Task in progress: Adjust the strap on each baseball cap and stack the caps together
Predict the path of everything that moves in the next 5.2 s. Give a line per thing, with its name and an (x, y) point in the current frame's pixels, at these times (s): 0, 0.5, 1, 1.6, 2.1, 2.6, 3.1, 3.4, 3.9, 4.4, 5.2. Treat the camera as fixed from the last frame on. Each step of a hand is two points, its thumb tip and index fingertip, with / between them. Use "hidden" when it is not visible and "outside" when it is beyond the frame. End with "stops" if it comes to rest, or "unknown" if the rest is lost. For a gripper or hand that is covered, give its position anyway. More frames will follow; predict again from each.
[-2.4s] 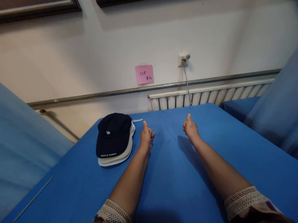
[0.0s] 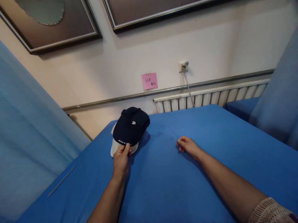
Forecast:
navy baseball cap: (132, 126) (170, 142) (169, 138) (163, 134) (161, 134) (162, 134) (161, 134) (160, 135) stops
left hand: (131, 142)/(131, 148) (153, 126)/(154, 129) (153, 123)/(153, 123) (149, 131)/(150, 128) (164, 151)/(168, 151) (169, 156)/(174, 153) (171, 160)/(175, 155) (171, 156)/(175, 154) (168, 150)/(169, 149) stops
right hand: (178, 141)/(178, 143) (192, 131)/(191, 132) (185, 135)/(186, 133) (184, 140)/(181, 139) (175, 152)/(175, 148) (178, 151)/(177, 150) (177, 149)/(177, 151) (175, 144)/(176, 146) (173, 144)/(175, 145) (172, 145)/(175, 146) (171, 147)/(173, 148)

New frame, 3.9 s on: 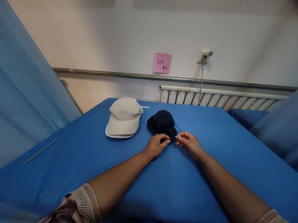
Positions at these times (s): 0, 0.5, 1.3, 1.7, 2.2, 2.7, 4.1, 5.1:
left hand: (170, 141)/(170, 140) (170, 142)/(171, 141) (170, 141)/(169, 142) (170, 142)/(170, 143) (171, 144)/(172, 136) (170, 141)/(169, 142) (168, 139)/(166, 138) (166, 135)/(161, 134)
right hand: (177, 136)/(177, 138) (177, 137)/(177, 138) (175, 139)/(175, 140) (173, 141)/(174, 140) (173, 141)/(174, 141) (175, 138)/(177, 140) (175, 134)/(178, 133) (169, 136)/(169, 137)

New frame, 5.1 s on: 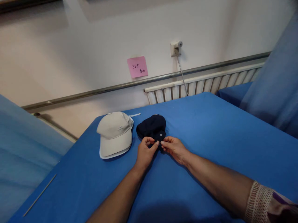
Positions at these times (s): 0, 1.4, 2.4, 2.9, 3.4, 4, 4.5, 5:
left hand: (159, 142)/(154, 142) (160, 143)/(158, 143) (155, 143)/(157, 139) (159, 144)/(158, 141) (159, 145)/(159, 144) stops
right hand: (160, 143)/(162, 143) (161, 142)/(165, 145) (160, 148)/(163, 149) (165, 141)/(163, 136) (166, 142)/(166, 139) (168, 142)/(169, 141) (167, 140)/(169, 140) (165, 140)/(169, 141)

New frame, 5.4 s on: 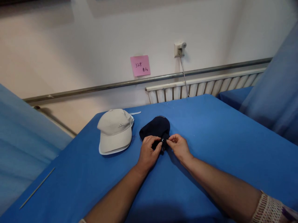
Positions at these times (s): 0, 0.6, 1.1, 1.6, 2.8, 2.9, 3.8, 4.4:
left hand: (161, 143)/(162, 141) (160, 144)/(161, 149) (159, 144)/(159, 150) (161, 146)/(160, 151) (160, 144)/(161, 147) (160, 144)/(161, 147) (166, 150)/(164, 144) (162, 144)/(164, 142)

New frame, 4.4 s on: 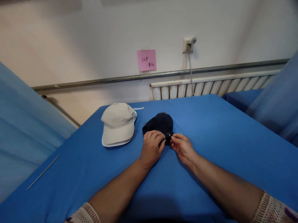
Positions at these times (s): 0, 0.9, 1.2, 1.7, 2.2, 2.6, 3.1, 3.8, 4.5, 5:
navy baseball cap: (159, 125) (156, 124) (157, 124) (157, 126) (158, 127) (158, 127) (162, 129) (163, 134) (173, 139) (173, 139)
left hand: (165, 140)/(166, 138) (160, 137)/(164, 134) (163, 139)/(164, 136) (162, 141)/(165, 138) (160, 145)/(163, 146) (165, 144)/(168, 141) (174, 158)/(178, 153) (155, 137)/(153, 140) (161, 140)/(158, 141) (169, 148)/(165, 144)
right hand: (171, 137)/(173, 137) (169, 138)/(168, 132) (170, 137)/(164, 134) (171, 138)/(171, 138) (177, 139)/(174, 137) (176, 139)/(175, 138) (180, 139)/(177, 139) (172, 138)/(168, 136) (178, 129)/(178, 128) (181, 130)/(183, 128)

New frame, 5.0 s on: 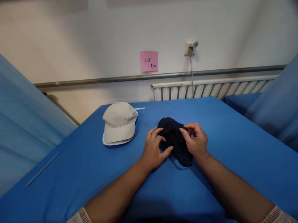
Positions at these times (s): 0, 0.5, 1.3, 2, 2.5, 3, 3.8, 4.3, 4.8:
navy baseball cap: (174, 139) (172, 137) (172, 141) (178, 145) (169, 144) (166, 140) (168, 138) (167, 139) (159, 138)
left hand: (170, 148)/(166, 143) (162, 143)/(162, 144) (156, 140)/(155, 142) (168, 155)/(167, 149) (147, 137)/(154, 134) (152, 137)/(152, 139) (162, 128)/(162, 127) (162, 131)/(160, 128) (148, 119)/(147, 120)
right hand: (183, 130)/(184, 128) (180, 130)/(182, 129) (172, 139)/(174, 140) (180, 130)/(183, 131) (165, 131)/(172, 131) (162, 126)/(167, 128) (187, 126)/(189, 127) (185, 126)/(187, 126) (180, 130)/(182, 133)

